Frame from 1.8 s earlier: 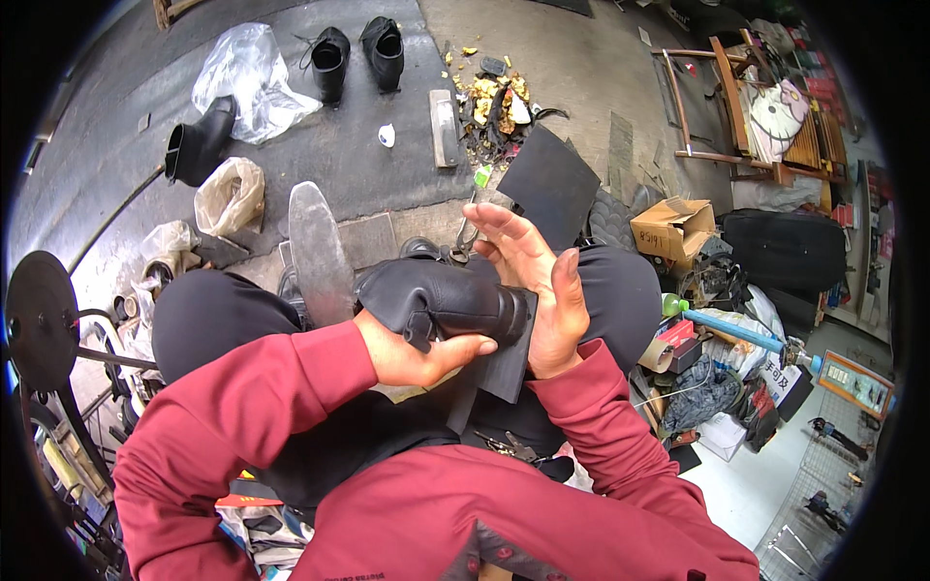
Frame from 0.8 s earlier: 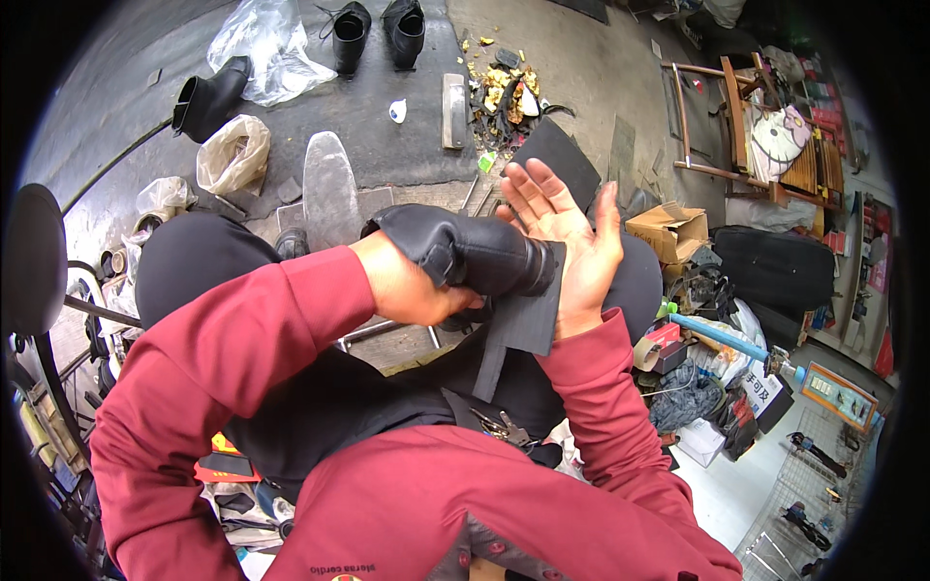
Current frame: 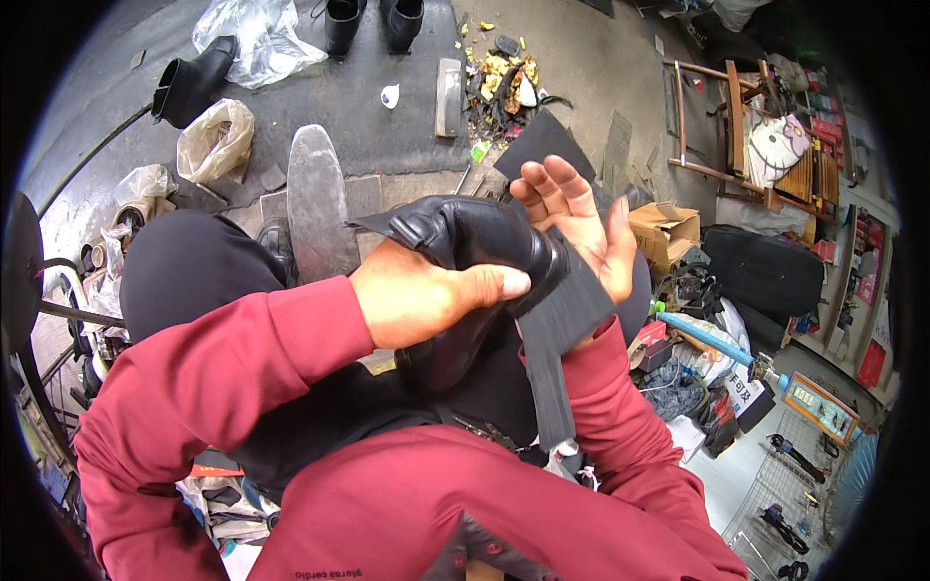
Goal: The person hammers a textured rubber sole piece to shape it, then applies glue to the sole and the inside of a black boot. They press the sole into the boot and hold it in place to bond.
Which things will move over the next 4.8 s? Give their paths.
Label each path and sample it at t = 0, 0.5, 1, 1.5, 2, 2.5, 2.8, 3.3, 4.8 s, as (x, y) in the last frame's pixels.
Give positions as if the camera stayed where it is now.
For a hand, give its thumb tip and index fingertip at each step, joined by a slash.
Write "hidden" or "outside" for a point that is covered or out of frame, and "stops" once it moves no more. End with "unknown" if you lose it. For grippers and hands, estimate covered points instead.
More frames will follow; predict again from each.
black leather ankle boot with rubber heel piece: (468, 259) (466, 260) (462, 255) (463, 255) (462, 256) (461, 267) (464, 258) (459, 259) (428, 234)
left hand: (523, 282)/(528, 263) (524, 256)/(525, 244) (511, 247)/(515, 242) (507, 246)/(511, 236) (505, 260)/(508, 244) (494, 298)/(507, 277) (499, 289)/(512, 268) (501, 246)/(505, 232) (427, 157)/(443, 161)
right hand: (629, 199)/(553, 163) (633, 205)/(557, 159) (617, 194)/(544, 157) (615, 193)/(547, 158) (611, 194)/(535, 156) (579, 192)/(498, 171) (567, 201)/(516, 173) (583, 176)/(528, 157) (508, 217)/(512, 176)

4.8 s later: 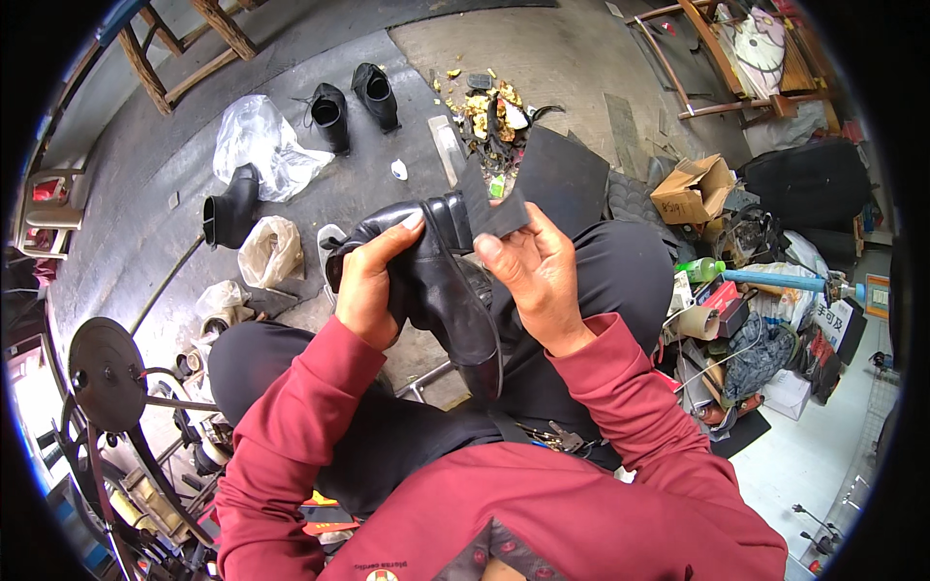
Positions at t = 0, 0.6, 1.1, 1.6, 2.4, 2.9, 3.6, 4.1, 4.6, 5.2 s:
black leather ankle boot with rubber heel piece: (432, 279) (470, 282) (447, 276) (448, 332) (436, 309) (437, 287) (430, 304) (419, 293) (413, 281) (235, 331)
left hand: (412, 221)/(429, 218) (481, 273)/(492, 265) (475, 286)/(484, 267) (489, 369)/(501, 337) (477, 343)/(478, 276) (477, 390)/(456, 283) (466, 390)/(469, 321) (446, 385)/(442, 320) (441, 368)/(434, 300) (243, 392)/(212, 316)
right hand: (479, 245)/(480, 209) (569, 189)/(505, 185) (555, 200)/(497, 191) (571, 198)/(463, 207) (550, 231)/(467, 229) (541, 285)/(487, 216) (485, 252)/(450, 276) (472, 246)/(448, 263) (477, 224)/(443, 241) (432, 193)/(448, 173)

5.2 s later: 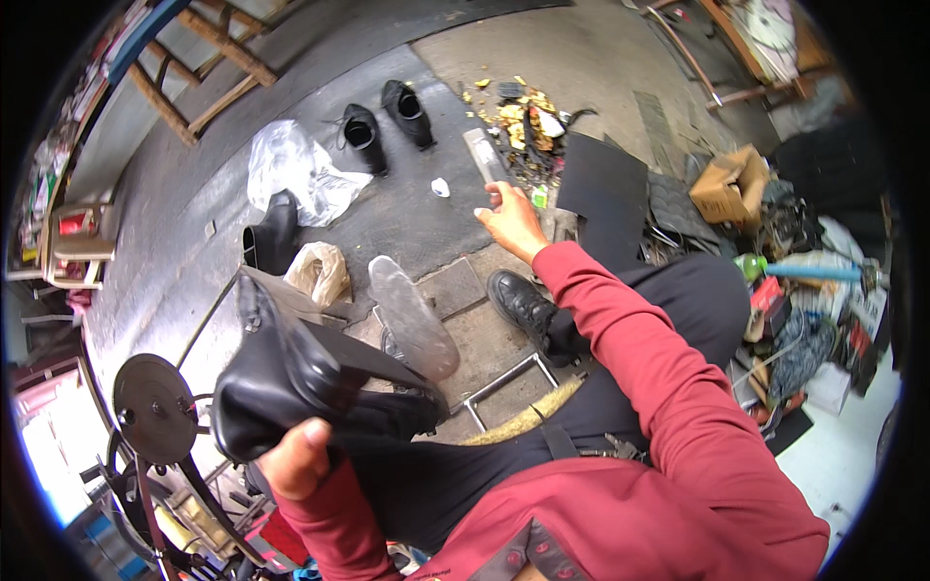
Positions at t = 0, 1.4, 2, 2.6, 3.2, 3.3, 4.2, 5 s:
black leather ankle boot with rubber heel piece: (291, 370) (335, 384) (347, 383) (349, 383) (336, 391) (333, 387) (322, 381) (281, 452)
small white glue bottle: (440, 187) (482, 339) (502, 340) (502, 334) (491, 274) (486, 273) (463, 197) (477, 189)
left hand: (304, 430)/(265, 355) (403, 436)/(388, 412) (414, 441)/(384, 385) (410, 434)/(384, 383) (410, 453)/(385, 406) (414, 452)/(393, 417) (401, 378)/(407, 373) (412, 450)/(404, 423)
right hand: (476, 211)/(489, 188) (484, 382)/(424, 327) (481, 380)/(462, 343) (476, 369)/(461, 334) (485, 306)/(467, 262) (478, 301)/(467, 250) (460, 199)/(468, 183) (474, 193)/(484, 182)

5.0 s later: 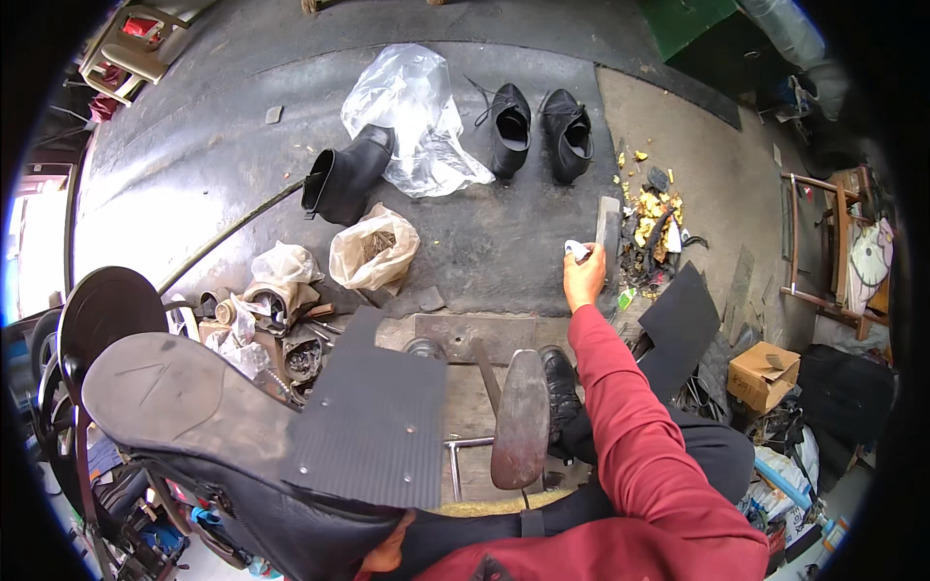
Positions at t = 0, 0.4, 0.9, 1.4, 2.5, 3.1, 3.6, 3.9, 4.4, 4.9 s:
black leather ankle boot with rubber heel piece: (269, 465) (312, 426) (477, 424) (595, 496) (587, 441) (593, 443) (601, 435) (614, 450) (604, 446) (601, 448)
left hand: (430, 523)/(430, 491) (434, 502)/(432, 468) (518, 526)/(531, 517) (556, 577)/(580, 555) (564, 538)/(585, 509) (577, 539)/(615, 480) (576, 537)/(608, 486) (576, 538)/(605, 502) (575, 535)/(599, 499) (580, 531)/(603, 494)
right hand: (570, 252)/(585, 248) (572, 263)/(590, 250) (699, 274)/(654, 269) (694, 448)/(642, 434) (634, 431)/(611, 409) (647, 417)/(618, 405) (663, 423)/(636, 401) (672, 427)/(642, 422) (661, 429)/(628, 406) (661, 422)/(625, 411)

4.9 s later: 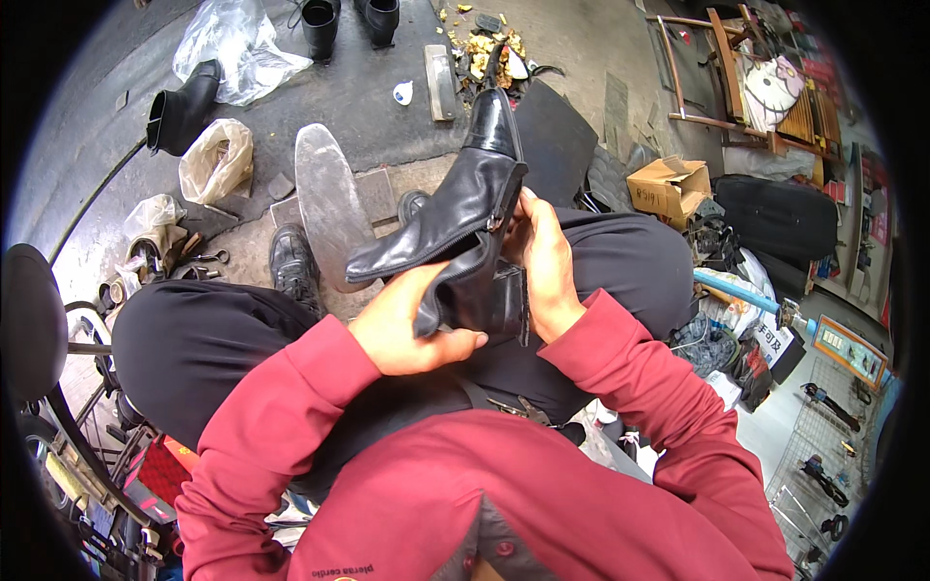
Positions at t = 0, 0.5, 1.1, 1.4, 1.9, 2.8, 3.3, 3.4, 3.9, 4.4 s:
black leather ankle boot with rubber heel piece: (462, 232) (458, 238) (453, 230) (452, 230) (440, 218) (435, 228) (374, 211) (290, 185) (104, 198) (129, 217)
left hand: (482, 340)/(490, 287) (483, 343)/(494, 254) (492, 321)/(502, 245) (491, 317)/(498, 246) (461, 351)/(476, 340) (418, 348)/(447, 328) (382, 331)/(403, 312) (342, 315)/(350, 289) (217, 319)/(192, 273) (232, 344)/(220, 300)
right hand: (527, 190)/(480, 192) (528, 199)/(475, 199) (531, 191)/(482, 194) (533, 198)/(478, 195) (534, 200)/(484, 188) (500, 245)/(464, 207) (486, 212)/(456, 192) (475, 184)/(457, 161) (406, 119)/(432, 95) (409, 100)/(416, 93)

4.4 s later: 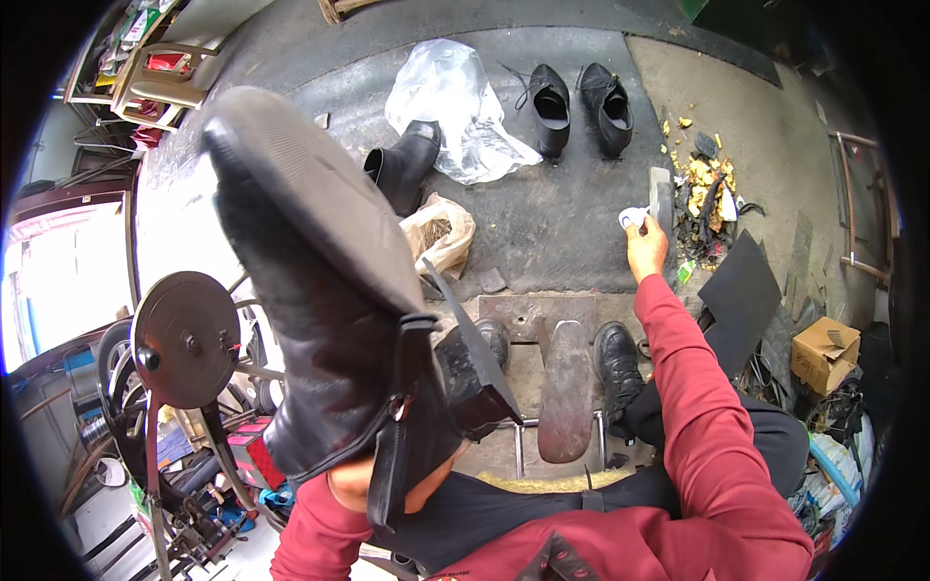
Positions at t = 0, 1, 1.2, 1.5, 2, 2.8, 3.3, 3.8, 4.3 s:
black leather ankle boot with rubber heel piece: (349, 312) (450, 356) (458, 350) (461, 359) (430, 342) (387, 335) (416, 318) (644, 440) (654, 445)
small white glue bottle: (632, 219) (584, 539) (588, 518) (591, 514) (627, 524) (631, 235) stops
left hand: (434, 460)/(441, 436) (447, 441)/(481, 430) (447, 444)/(479, 432) (461, 451)/(489, 443) (449, 437)/(459, 431) (444, 478)/(421, 423) (457, 479)/(440, 439) (552, 534)/(579, 545) (582, 549)/(604, 546)
right hand: (627, 219)/(634, 211) (578, 464)/(580, 425) (572, 456)/(574, 417) (563, 455)/(571, 423) (587, 451)/(606, 398) (625, 236)/(635, 227) (650, 245)/(661, 222) (728, 401)/(694, 370) (680, 426)/(662, 394)

